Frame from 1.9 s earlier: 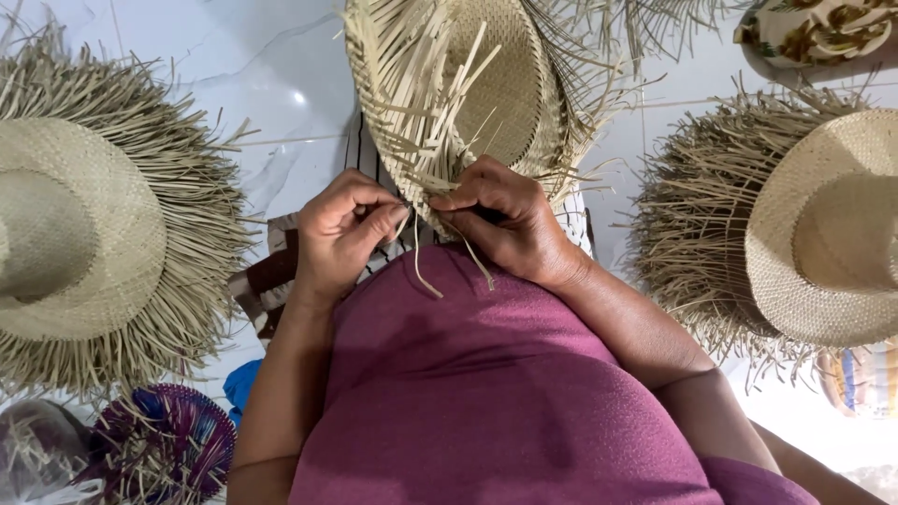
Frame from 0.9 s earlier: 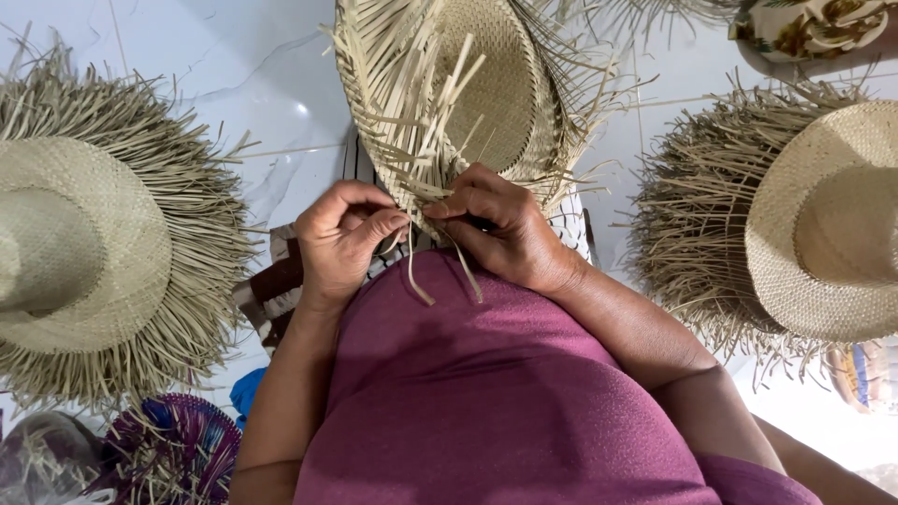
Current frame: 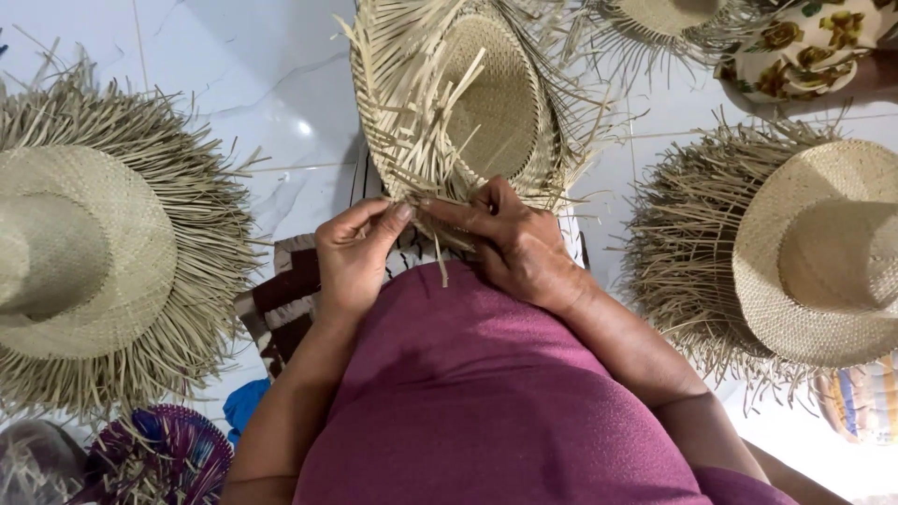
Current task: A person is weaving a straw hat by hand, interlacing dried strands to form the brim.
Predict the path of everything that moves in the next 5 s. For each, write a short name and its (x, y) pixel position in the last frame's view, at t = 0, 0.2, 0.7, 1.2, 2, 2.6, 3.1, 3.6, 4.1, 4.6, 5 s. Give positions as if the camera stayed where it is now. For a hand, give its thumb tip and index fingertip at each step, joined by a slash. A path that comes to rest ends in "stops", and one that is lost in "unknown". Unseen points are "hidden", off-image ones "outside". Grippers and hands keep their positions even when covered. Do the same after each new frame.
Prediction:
unfinished woven straw hat: (460, 112) (457, 115) (461, 122) (458, 117) (452, 119) (442, 114) (468, 94) (453, 117) (447, 106) stops
left hand: (410, 208)/(410, 209) (411, 208)/(404, 205) (418, 220)/(407, 204) (403, 215)/(399, 200) (403, 219)/(407, 208) (401, 228)/(396, 209) (395, 220)/(398, 210) (361, 260)/(365, 239) (387, 216)/(401, 208) (392, 211)/(403, 208) (404, 219)/(409, 220)
right hand: (465, 227)/(431, 207) (490, 224)/(443, 210) (479, 238)/(455, 232) (461, 227)/(444, 218) (457, 235)/(436, 224) (443, 233)/(432, 218) (440, 221)/(438, 211) (445, 233)/(439, 224) (441, 227)/(437, 221) (441, 223)/(439, 216) (440, 221)/(435, 212)

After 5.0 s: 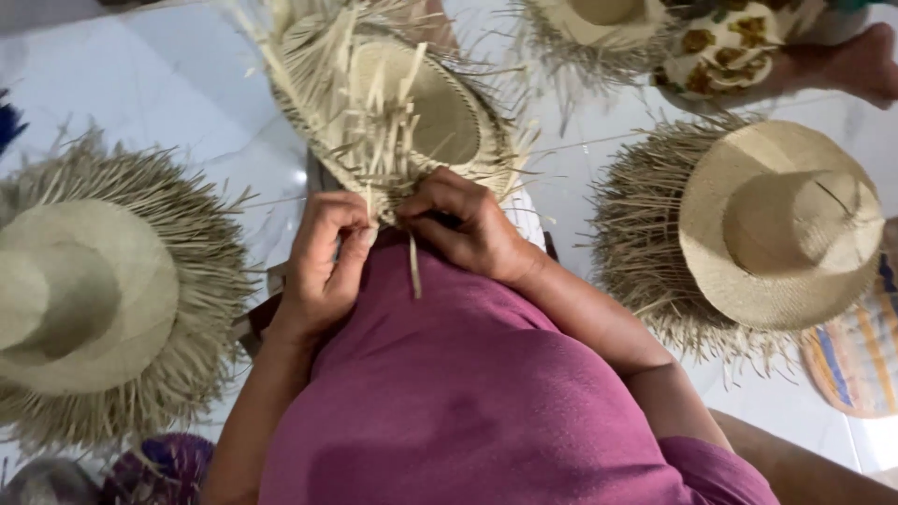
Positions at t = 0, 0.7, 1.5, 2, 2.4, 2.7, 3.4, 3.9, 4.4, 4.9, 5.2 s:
left hand: (370, 223)/(376, 223) (367, 217)/(379, 214) (376, 219)/(373, 215) (374, 217)/(372, 215) (379, 221)/(373, 217) (379, 210)/(347, 200) (399, 189)/(392, 185) (392, 193)/(384, 191) (394, 217)/(382, 198) (392, 209)/(384, 200) (393, 212)/(387, 204)
right hand: (410, 223)/(404, 215) (417, 219)/(411, 212) (415, 223)/(408, 215) (420, 222)/(410, 217) (415, 230)/(405, 224) (413, 233)/(402, 224) (407, 210)/(394, 195) (474, 231)/(434, 205) (444, 224)/(426, 210) (443, 229)/(419, 215) (446, 234)/(420, 218)

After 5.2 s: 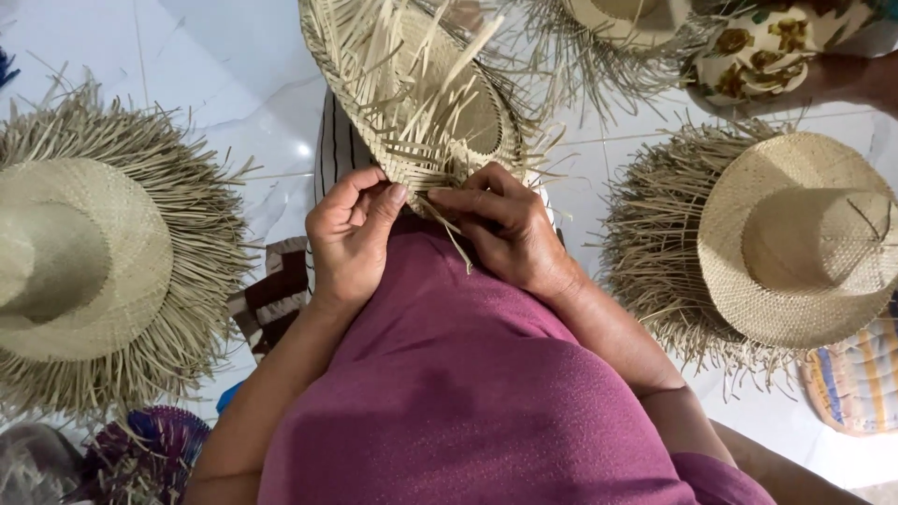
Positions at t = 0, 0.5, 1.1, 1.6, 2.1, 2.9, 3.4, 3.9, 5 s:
unfinished woven straw hat: (414, 95) (408, 93) (401, 94) (400, 97) (403, 96) (403, 96) (406, 96) (398, 99) (395, 107)
left hand: (408, 189)/(402, 180) (414, 199)/(409, 195) (405, 190)/(400, 190) (403, 192)/(401, 194) (419, 219)/(404, 211) (415, 223)/(409, 213) (420, 225)/(401, 183) (425, 224)/(405, 204) (407, 212)/(403, 214)
right hand: (460, 217)/(436, 198) (461, 214)/(443, 208) (456, 221)/(436, 211) (455, 217)/(444, 211) (455, 223)/(447, 213) (440, 226)/(442, 215) (443, 221)/(446, 208) (459, 221)/(442, 210) (459, 233)/(446, 215)

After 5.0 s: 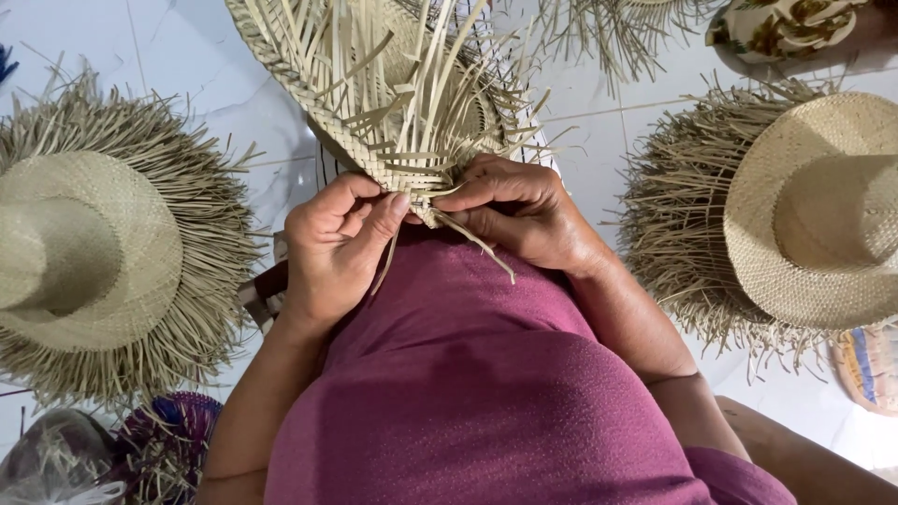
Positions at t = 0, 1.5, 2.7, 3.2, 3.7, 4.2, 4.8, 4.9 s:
unfinished woven straw hat: (382, 87) (380, 85) (367, 91) (373, 89) (388, 68) (381, 84) stops
left hand: (403, 201)/(398, 203) (394, 198)/(391, 207) (394, 227)/(397, 220) (386, 226)/(399, 217) (417, 262)/(423, 253) (404, 214)/(400, 206) (413, 223)/(403, 211) (415, 224)/(403, 213)

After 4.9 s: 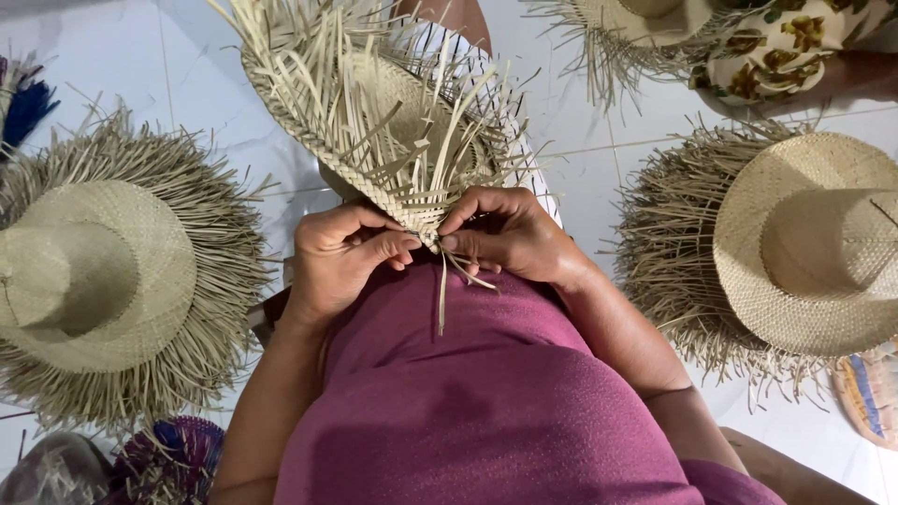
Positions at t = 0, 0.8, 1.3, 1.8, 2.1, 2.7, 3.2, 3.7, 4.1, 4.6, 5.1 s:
unfinished woven straw hat: (386, 118) (390, 114) (377, 118) (402, 158) (380, 91) (388, 93) (391, 102) (373, 125) (388, 82) (452, 98) (456, 105)
left hand: (417, 241)/(406, 230) (380, 221)/(366, 196) (404, 241)/(402, 248) (402, 274)/(415, 251) (315, 152)/(315, 133) (415, 253)/(387, 205) (394, 234)/(385, 191) (320, 196)/(305, 196) (333, 188)/(344, 207) (398, 195)/(397, 196) (367, 161)/(376, 157)
right hand: (449, 244)/(444, 231) (460, 240)/(436, 230) (459, 257)/(414, 238) (531, 178)/(512, 159) (498, 190)/(505, 204) (434, 180)/(431, 168) (421, 177)/(432, 165) (402, 216)/(401, 204) (444, 180)/(462, 146) (460, 179)/(456, 173) (456, 183)/(456, 181)

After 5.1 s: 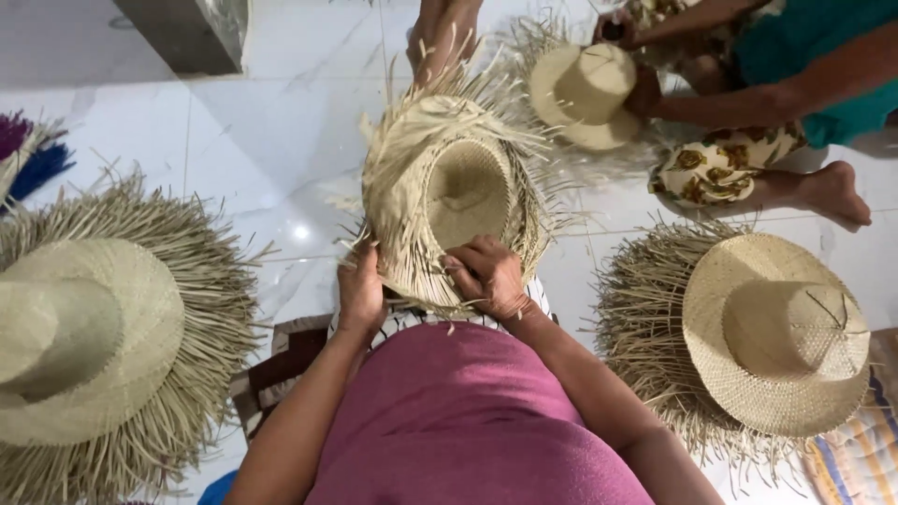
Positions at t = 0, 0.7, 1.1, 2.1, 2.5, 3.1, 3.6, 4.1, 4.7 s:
unfinished woven straw hat: (452, 199) (451, 212) (444, 175) (453, 206) (442, 200) (448, 200) (363, 224) (438, 206) (436, 203)
left hand: (374, 237)/(379, 236) (387, 222)/(377, 223) (403, 227)/(410, 240) (435, 263)/(429, 295) (382, 210)/(378, 213) (424, 258)/(415, 253) (253, 230)/(262, 235) (404, 243)/(393, 235) (398, 244)/(401, 256)
right hand: (449, 259)/(448, 258) (449, 268)/(450, 267) (487, 224)/(490, 221) (458, 203)/(462, 209) (436, 234)/(435, 228) (451, 201)/(453, 203) (350, 261)/(356, 257) (436, 231)/(449, 241) (436, 179)/(455, 196)

